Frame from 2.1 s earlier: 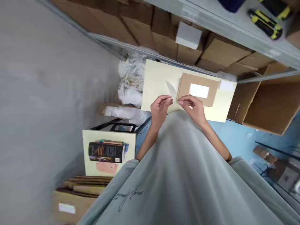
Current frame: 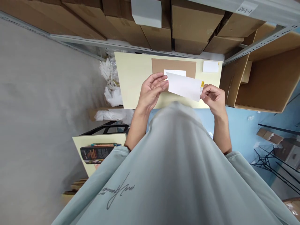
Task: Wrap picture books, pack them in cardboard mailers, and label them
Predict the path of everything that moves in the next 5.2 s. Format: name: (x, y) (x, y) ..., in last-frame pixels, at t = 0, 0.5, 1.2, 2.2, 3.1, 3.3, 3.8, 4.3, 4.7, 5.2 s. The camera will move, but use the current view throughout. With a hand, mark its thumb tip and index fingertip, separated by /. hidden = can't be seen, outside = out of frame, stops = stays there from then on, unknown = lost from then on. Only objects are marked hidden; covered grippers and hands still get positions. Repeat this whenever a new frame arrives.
white adhesive label: (184, 86) (182, 85) (181, 83) (174, 75) stops
left hand: (169, 84)/(163, 76) (164, 84)/(157, 71) (164, 78)/(161, 83) (165, 76)/(162, 78) (164, 76)/(162, 78) (164, 77)/(162, 78) (165, 77)/(163, 79) (164, 77)/(163, 78) (166, 77)/(163, 79) (165, 74)/(161, 81)
right hand: (197, 95)/(202, 97) (194, 92)/(200, 96) (193, 90)/(200, 93) (184, 74)/(187, 78) (183, 77)/(186, 79) stops

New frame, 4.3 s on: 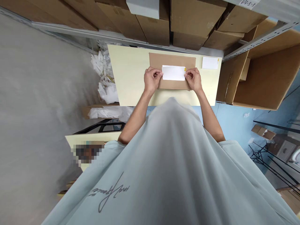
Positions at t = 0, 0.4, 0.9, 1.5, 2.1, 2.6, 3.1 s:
left hand: (163, 73)/(161, 75) (165, 73)/(162, 75) (164, 70)/(160, 78) (168, 66)/(162, 70) (176, 77)/(174, 69) (172, 73)/(167, 64) (146, 81)/(146, 81)
right hand: (182, 72)/(185, 75) (183, 75)/(184, 76) (183, 73)/(184, 75) (181, 65)/(184, 71) (174, 77)/(175, 68) (183, 73)/(187, 65) (189, 89)/(197, 84)

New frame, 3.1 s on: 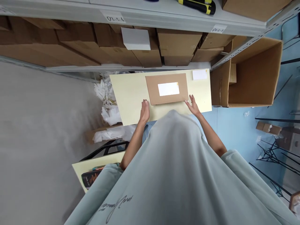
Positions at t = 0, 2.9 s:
small cardboard mailer box: (167, 89) (239, 85)
left hand: (145, 99)/(145, 98) (233, 83)/(233, 80)

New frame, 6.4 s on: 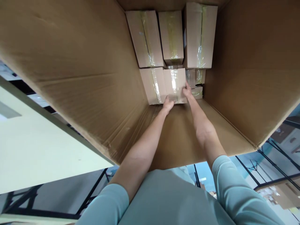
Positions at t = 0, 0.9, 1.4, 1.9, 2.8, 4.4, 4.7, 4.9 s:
left hand: (176, 101)/(169, 94) (176, 103)/(174, 101) (172, 102)/(173, 100) (179, 102)/(176, 99) outside outside outside outside
right hand: (180, 86)/(182, 80) (202, 59)/(197, 61) (182, 80)/(183, 76) (180, 92)/(182, 88) unknown

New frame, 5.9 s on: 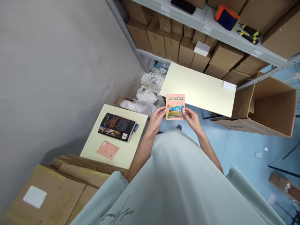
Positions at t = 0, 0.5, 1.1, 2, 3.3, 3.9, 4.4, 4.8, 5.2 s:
small pink picture book: (175, 107) (200, 82) (199, 57) (211, 56) (204, 61) (204, 64) (180, 76) (174, 72) (174, 70)
left hand: (168, 110)/(168, 109) (191, 85)/(189, 86) (190, 61)/(193, 60) (203, 59)/(200, 62) (198, 63)/(196, 61) (205, 71)/(208, 67) (174, 74)/(174, 75) (171, 72)/(170, 72) (165, 81)/(166, 77)
right hand: (181, 112)/(179, 110) (204, 89)/(202, 89) (205, 65)/(207, 66) (216, 58)/(213, 66) (209, 63)/(208, 67) unknown

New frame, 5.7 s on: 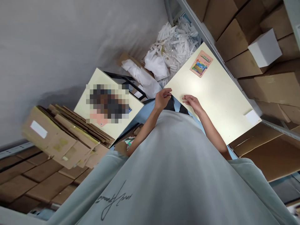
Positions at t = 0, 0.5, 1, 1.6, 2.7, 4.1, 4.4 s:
white foam wrapping sheet: (156, 64) (156, 64) (156, 64) (156, 64) (153, 64) (149, 60) (160, 63)
left hand: (169, 97)/(171, 90) (156, 86)/(155, 82) (148, 85)/(147, 83) (143, 82)/(144, 80) (148, 76)/(148, 73) (144, 65)/(150, 69) (155, 54)/(157, 56)
right hand: (185, 96)/(183, 97) (155, 83)/(155, 84) (152, 86)/(153, 86) (144, 80)/(142, 80) (159, 72)/(159, 72) (151, 63)/(150, 64) (160, 71)/(161, 75)

